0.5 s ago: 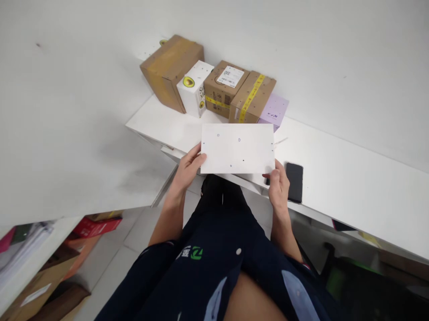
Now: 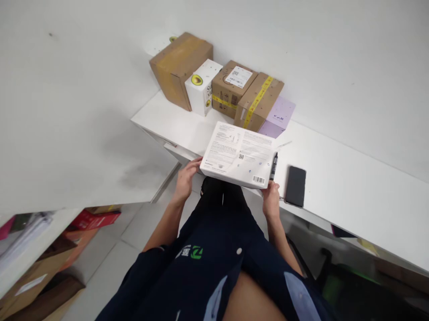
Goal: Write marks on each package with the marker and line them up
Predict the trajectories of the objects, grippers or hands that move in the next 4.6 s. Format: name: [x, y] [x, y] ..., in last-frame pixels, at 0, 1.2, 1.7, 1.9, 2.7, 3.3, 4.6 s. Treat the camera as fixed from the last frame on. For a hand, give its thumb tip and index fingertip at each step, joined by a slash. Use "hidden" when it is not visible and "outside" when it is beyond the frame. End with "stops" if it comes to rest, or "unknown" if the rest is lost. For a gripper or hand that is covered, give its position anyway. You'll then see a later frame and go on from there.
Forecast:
white printed box: [238, 155] [246, 151] [245, 151] [245, 151] [248, 150] [245, 148] [245, 144]
black marker pen: [273, 167] hidden hidden hidden [295, 158] [284, 165] [262, 158]
left hand: [196, 166]/[203, 163] [220, 174]/[214, 162] [230, 169]/[220, 155] [229, 169]/[220, 157] [233, 168]/[222, 155] stops
right hand: [275, 182]/[260, 178] [261, 178]/[265, 169] [261, 179]/[264, 172] [262, 180]/[264, 176] [288, 171]/[286, 166] [280, 163]/[284, 162] [240, 156]/[242, 154]

